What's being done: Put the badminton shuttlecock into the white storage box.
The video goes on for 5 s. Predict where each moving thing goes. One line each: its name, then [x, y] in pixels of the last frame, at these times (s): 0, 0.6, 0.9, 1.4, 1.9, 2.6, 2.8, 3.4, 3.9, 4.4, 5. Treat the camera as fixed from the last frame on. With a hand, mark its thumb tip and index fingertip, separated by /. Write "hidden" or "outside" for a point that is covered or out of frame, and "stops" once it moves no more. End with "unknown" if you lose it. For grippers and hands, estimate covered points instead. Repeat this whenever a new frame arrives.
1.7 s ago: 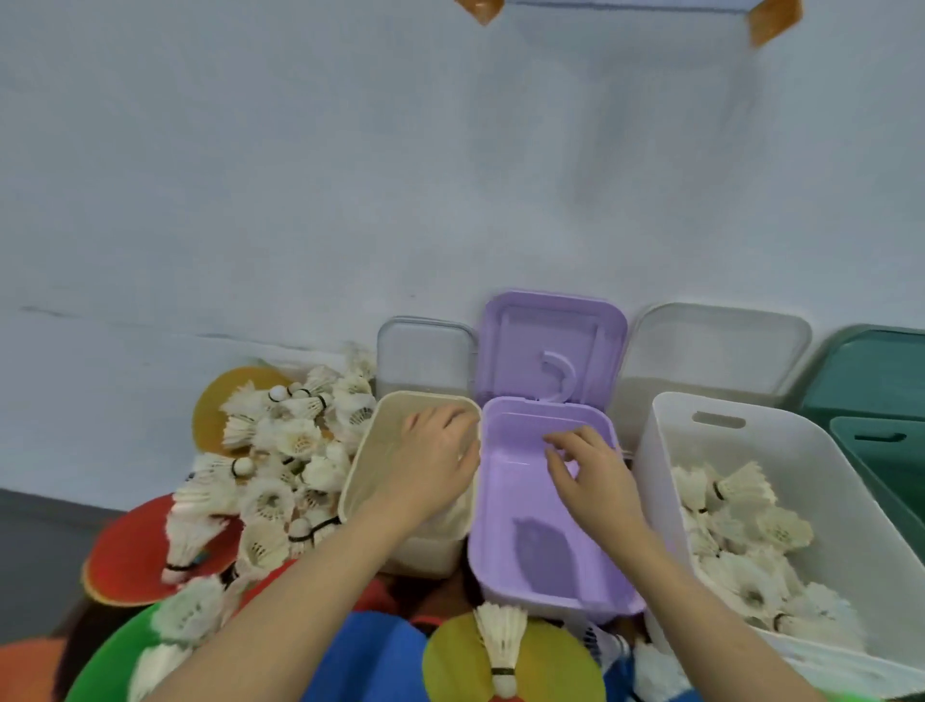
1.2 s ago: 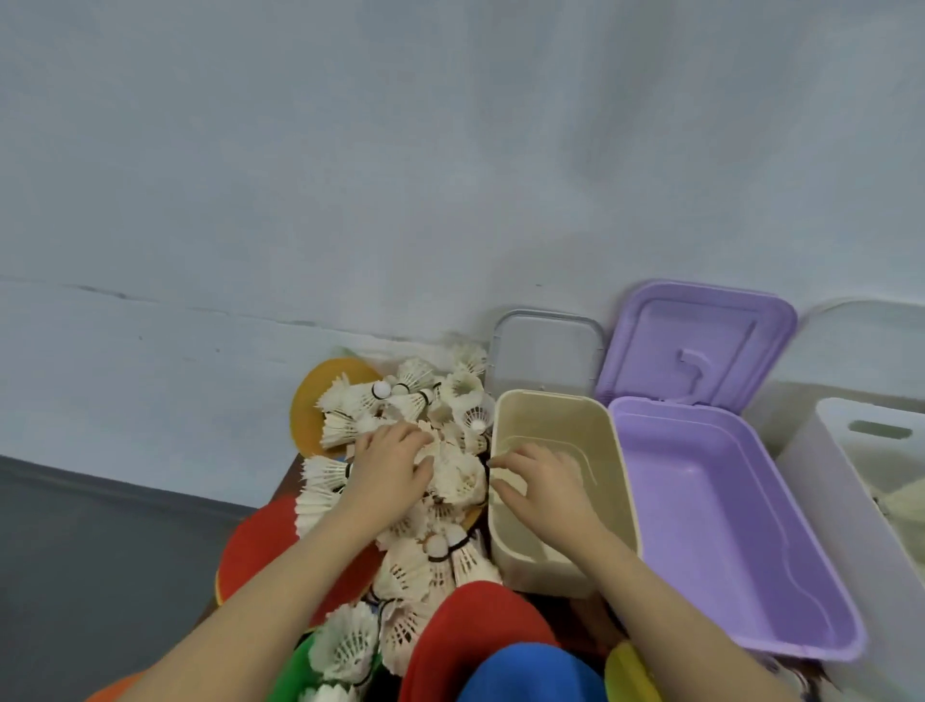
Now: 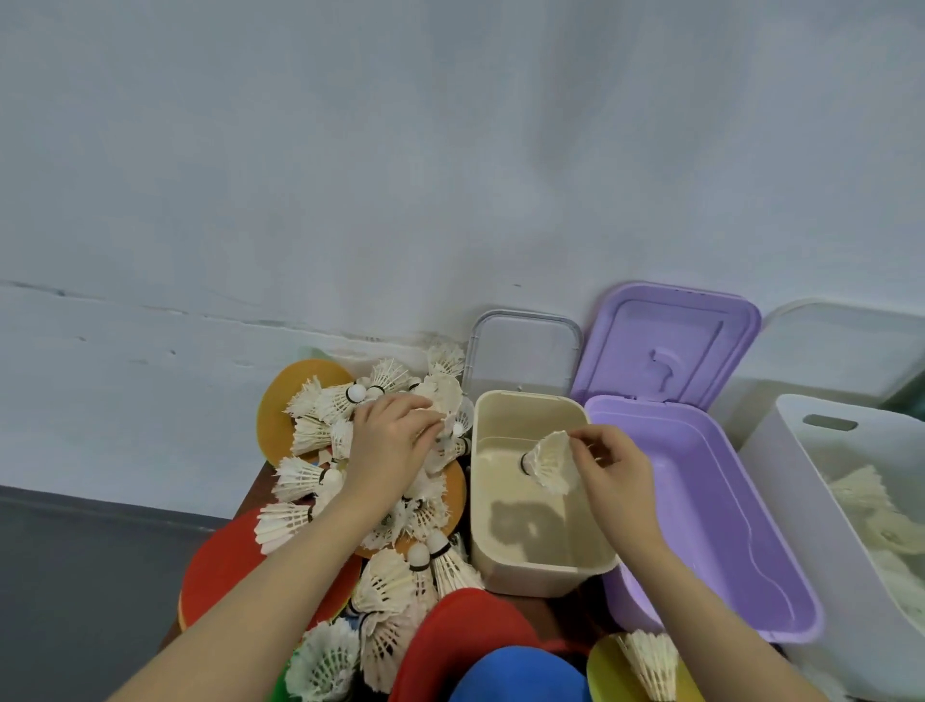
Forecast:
white feather shuttlecock: [548, 462] [865, 518] outside outside hidden hidden hidden hidden hidden hidden hidden
white feather shuttlecock: [439, 397] [805, 449] outside [924, 536] hidden hidden hidden hidden hidden hidden hidden
white feather shuttlecock: [384, 525] [384, 525] [384, 525] [384, 525] [384, 525] [384, 525] [384, 525] [415, 470] [618, 469] outside outside
white feather shuttlecock: hidden hidden hidden hidden hidden hidden [338, 483] [347, 444] [525, 423] [874, 466] [883, 515]
left hand: [443, 422]/[439, 421] [792, 458]/[780, 454] outside outside/[907, 542] [772, 537]/[722, 501] [360, 492]/[348, 450] [351, 498]/[335, 453] [351, 453]/[349, 425] [540, 424]/[533, 392] [879, 471]/[878, 427] [891, 521]/[865, 480]
right hand: [573, 444]/[567, 439] [889, 498]/[891, 490] outside outside [812, 527]/[793, 519] [437, 495]/[429, 475] [390, 493]/[391, 462] [433, 439]/[426, 446] [640, 450]/[635, 449] outside outside

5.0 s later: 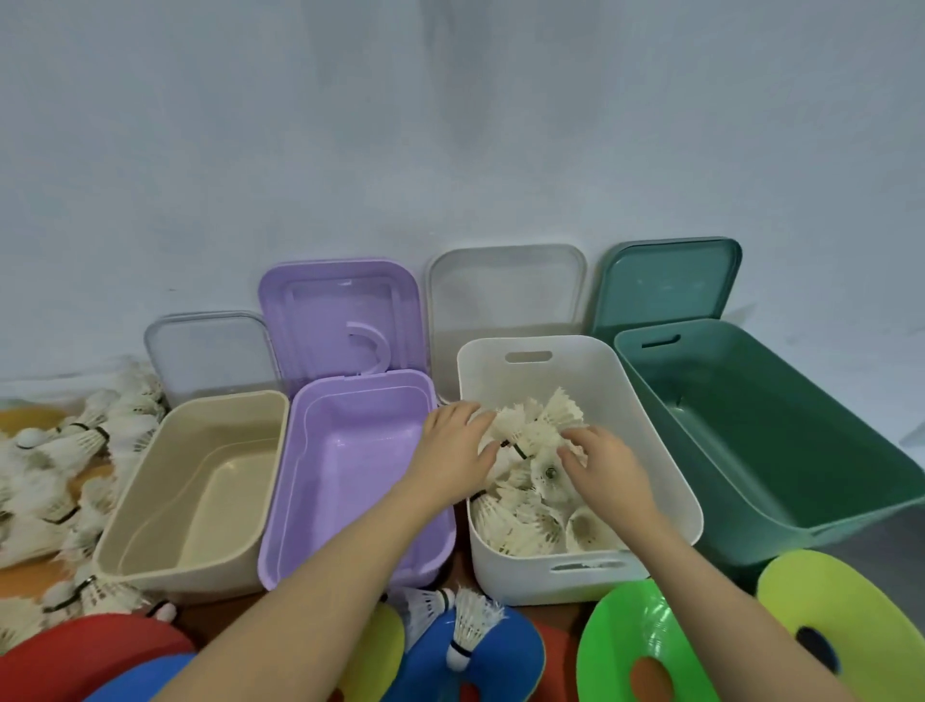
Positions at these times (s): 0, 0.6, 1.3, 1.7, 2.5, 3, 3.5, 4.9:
white plastic shuttlecock: [131, 436] [131, 436] [131, 436] [131, 441] [216, 417] [479, 429] [565, 481] hidden
white feather shuttlecock: [119, 410] [119, 410] [119, 410] [124, 409] [128, 391] [395, 401] [513, 467] hidden
left hand: [499, 434]/[494, 402] [276, 442]/[291, 429] [73, 418]/[92, 395] [106, 406]/[126, 396] [106, 417]/[122, 392] [401, 433]/[383, 402] [514, 477]/[504, 420] [19, 506]/[31, 478]
right hand: [561, 444]/[559, 429] [375, 430]/[370, 421] [147, 409]/[154, 404] [143, 412]/[150, 414] [241, 395]/[228, 397] [500, 411]/[492, 406] [581, 453]/[577, 442] [59, 480]/[69, 464]

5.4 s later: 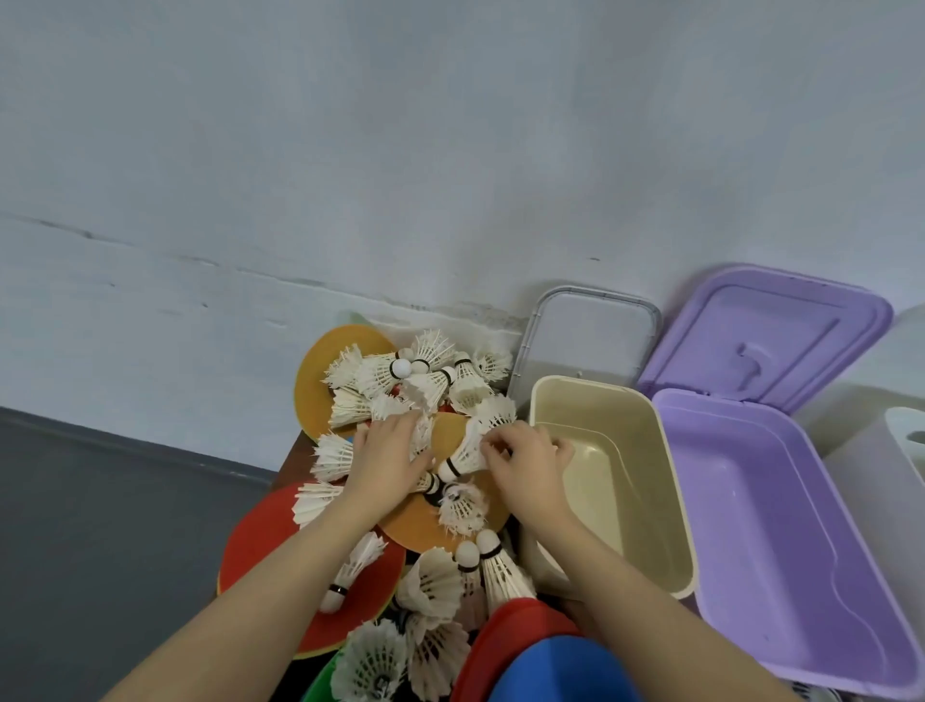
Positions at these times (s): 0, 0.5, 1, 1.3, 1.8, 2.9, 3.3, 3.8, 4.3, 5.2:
white feather shuttlecock: [467, 453] [539, 426] [568, 447] [632, 453] outside hidden hidden hidden hidden hidden
white feather shuttlecock: [421, 434] [433, 441] [453, 457] [530, 413] outside hidden hidden hidden hidden hidden
white feather shuttlecock: [462, 508] [462, 508] [462, 508] [462, 508] [462, 508] [462, 508] [462, 508] [462, 508] [471, 496] outside
white feather shuttlecock: hidden hidden hidden hidden [425, 485] [425, 485] [425, 485] [425, 485] [430, 458] outside
left hand: [433, 443]/[420, 404] [442, 421]/[448, 399] [460, 445]/[461, 444] [543, 418]/[542, 410] outside outside [709, 499]/[690, 488] [433, 462]/[430, 435] [428, 458]/[434, 450] outside
right hand: [490, 436]/[481, 442] [564, 435]/[560, 438] [596, 462]/[593, 469] [676, 477]/[671, 478] outside outside [782, 518]/[767, 504] [492, 479]/[486, 461] [493, 464]/[488, 471] outside

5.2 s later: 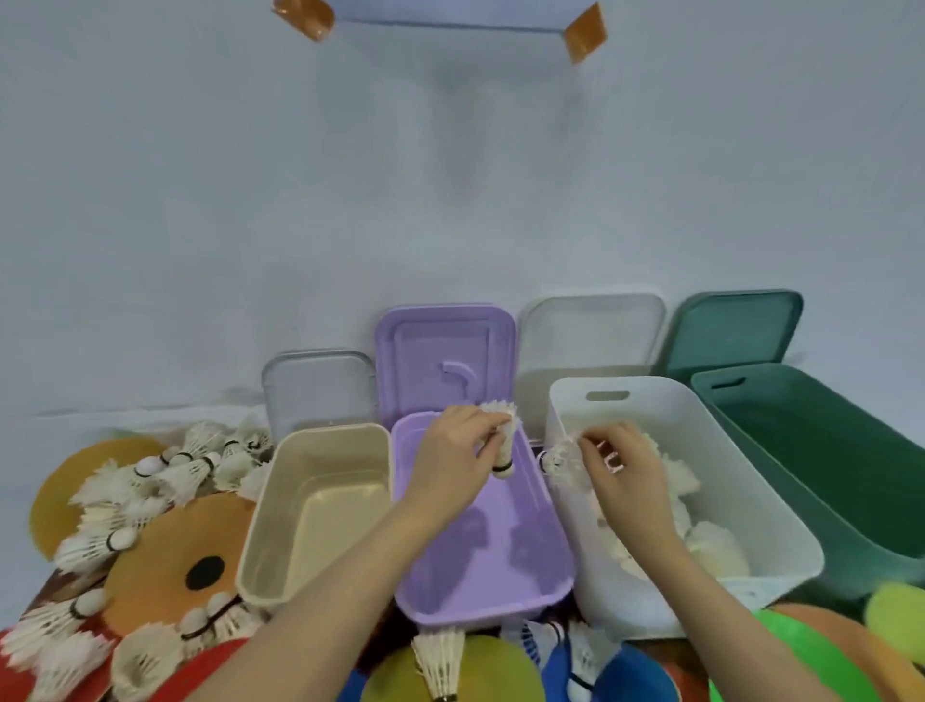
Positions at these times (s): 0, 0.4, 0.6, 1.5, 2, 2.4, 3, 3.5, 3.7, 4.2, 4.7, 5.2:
white feather shuttlecock: [564, 463] [701, 475] [696, 480] hidden hidden hidden hidden hidden hidden hidden hidden hidden
white feather shuttlecock: [500, 434] [638, 460] [635, 470] hidden hidden hidden hidden hidden hidden hidden hidden hidden
white feather shuttlecock: [256, 482] [256, 482] [256, 482] [256, 482] [256, 482] [245, 479] [229, 443] [273, 434] [325, 434] [593, 428] [668, 425] hidden
white feather shuttlecock: [186, 476] [186, 476] [186, 476] [186, 476] [193, 475] [198, 475] [220, 484] [230, 454] [278, 433] [538, 419] [618, 407] [590, 430]
left hand: [498, 431]/[503, 421] [630, 456]/[638, 437] [635, 484]/[630, 464] [412, 470]/[412, 454] [198, 471]/[211, 451] [181, 476]/[182, 456] [198, 501]/[199, 465] [203, 457]/[207, 426] [254, 441]/[257, 408] [551, 426]/[547, 394] [630, 420]/[641, 388] [578, 428]/[573, 399]
right hand: [583, 446]/[580, 448] [720, 463]/[715, 465] [713, 477]/[704, 465] [493, 469]/[487, 455] [253, 475]/[266, 466] [238, 478]/[244, 477] [230, 445]/[234, 453] [281, 441]/[277, 444] [332, 437]/[334, 441] [618, 432]/[611, 428] [689, 435]/[685, 429] [643, 447]/[635, 427]

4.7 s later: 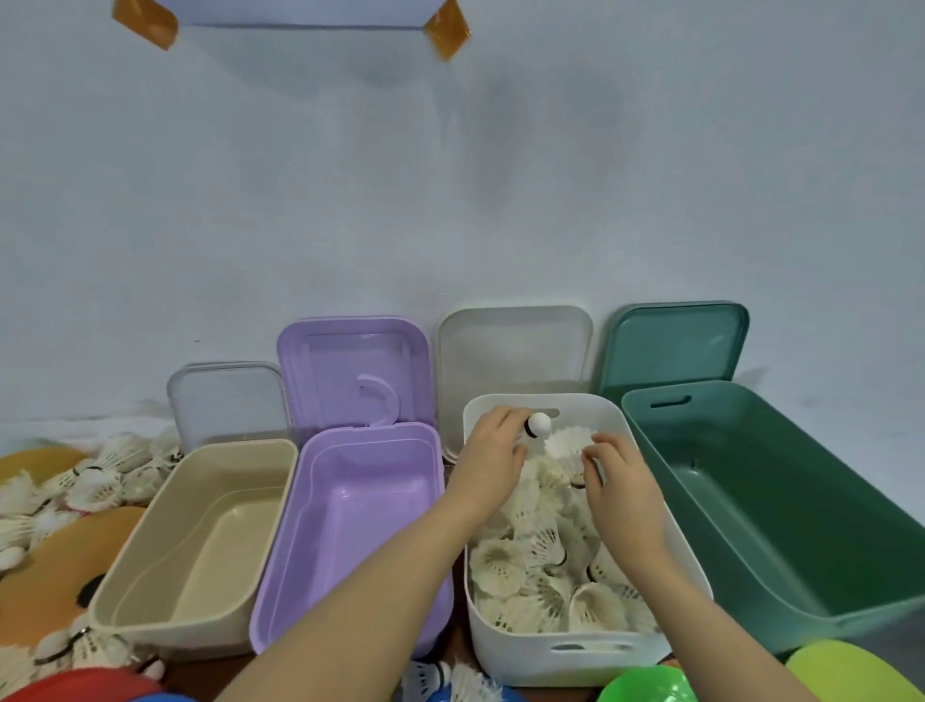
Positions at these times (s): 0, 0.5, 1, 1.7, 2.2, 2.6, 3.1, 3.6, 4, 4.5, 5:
white feather shuttlecock: [532, 427] [508, 452] stops
white feather shuttlecock: [158, 449] [158, 449] [158, 449] [158, 449] [149, 441] [107, 421] [274, 465] [527, 502] hidden hidden hidden
white feather shuttlecock: [94, 489] [94, 489] [94, 489] [94, 489] [92, 474] [32, 437] [198, 431] [463, 490] hidden hidden hidden
left hand: [520, 445]/[534, 409] [460, 453]/[463, 421] [194, 456]/[212, 445] [81, 484]/[83, 452] [95, 477]/[88, 450] [39, 443]/[21, 410] [194, 447]/[201, 408] [478, 510]/[465, 444] [512, 577]/[501, 516] [448, 577]/[451, 533] [248, 695]/[272, 665]
right hand: [587, 462]/[584, 456] [534, 475]/[532, 452] [297, 448]/[299, 437] [110, 461]/[123, 442] [123, 450]/[134, 435] [96, 429]/[101, 414] [273, 451]/[263, 444] [542, 487]/[528, 471] [546, 570]/[534, 552] [512, 571]/[503, 553] [346, 671]/[349, 659]

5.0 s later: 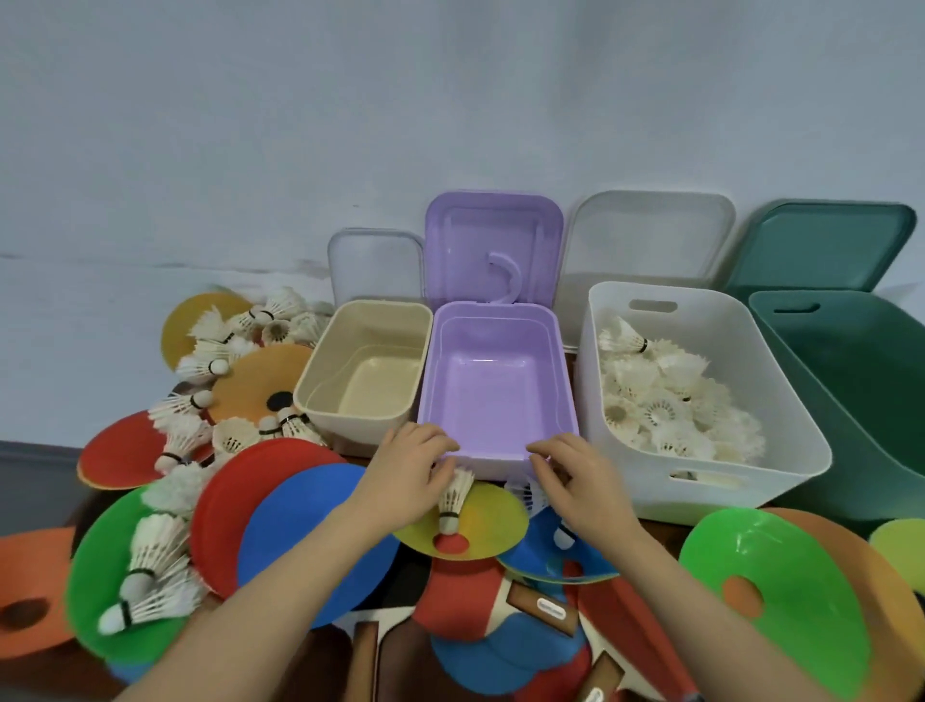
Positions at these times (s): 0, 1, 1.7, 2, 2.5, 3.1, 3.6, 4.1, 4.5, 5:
white feather shuttlecock: [454, 498] [458, 521] [559, 370] [669, 352] [670, 382] hidden hidden hidden hidden hidden
white plastic shuttlecock: [529, 495] [550, 506] [633, 380] [740, 372] [717, 405] hidden hidden hidden hidden hidden
white feather shuttlecock: [234, 437] [234, 437] [234, 437] [234, 437] [234, 437] [234, 437] [234, 437] [234, 437] [225, 433] [223, 363]
white feather shuttlecock: [279, 435] [279, 435] [279, 435] [279, 435] [279, 435] [279, 435] [279, 435] [279, 435] [282, 424] [253, 371]
left hand: [458, 457]/[460, 451] [453, 503]/[453, 499] [551, 381]/[543, 383] [647, 375]/[649, 368] [651, 397]/[640, 353] [500, 396]/[494, 364] [270, 393]/[284, 375] [226, 414]/[236, 414] [215, 406]/[222, 413] [213, 340]/[223, 335]
right hand: [532, 453]/[524, 452] [558, 502]/[555, 482] [617, 408]/[651, 366] [727, 388]/[768, 350] [705, 417]/[704, 379] [564, 396]/[559, 366] [326, 393]/[328, 381] [249, 397]/[256, 384] [259, 417]/[266, 412] [248, 358]/[246, 351]

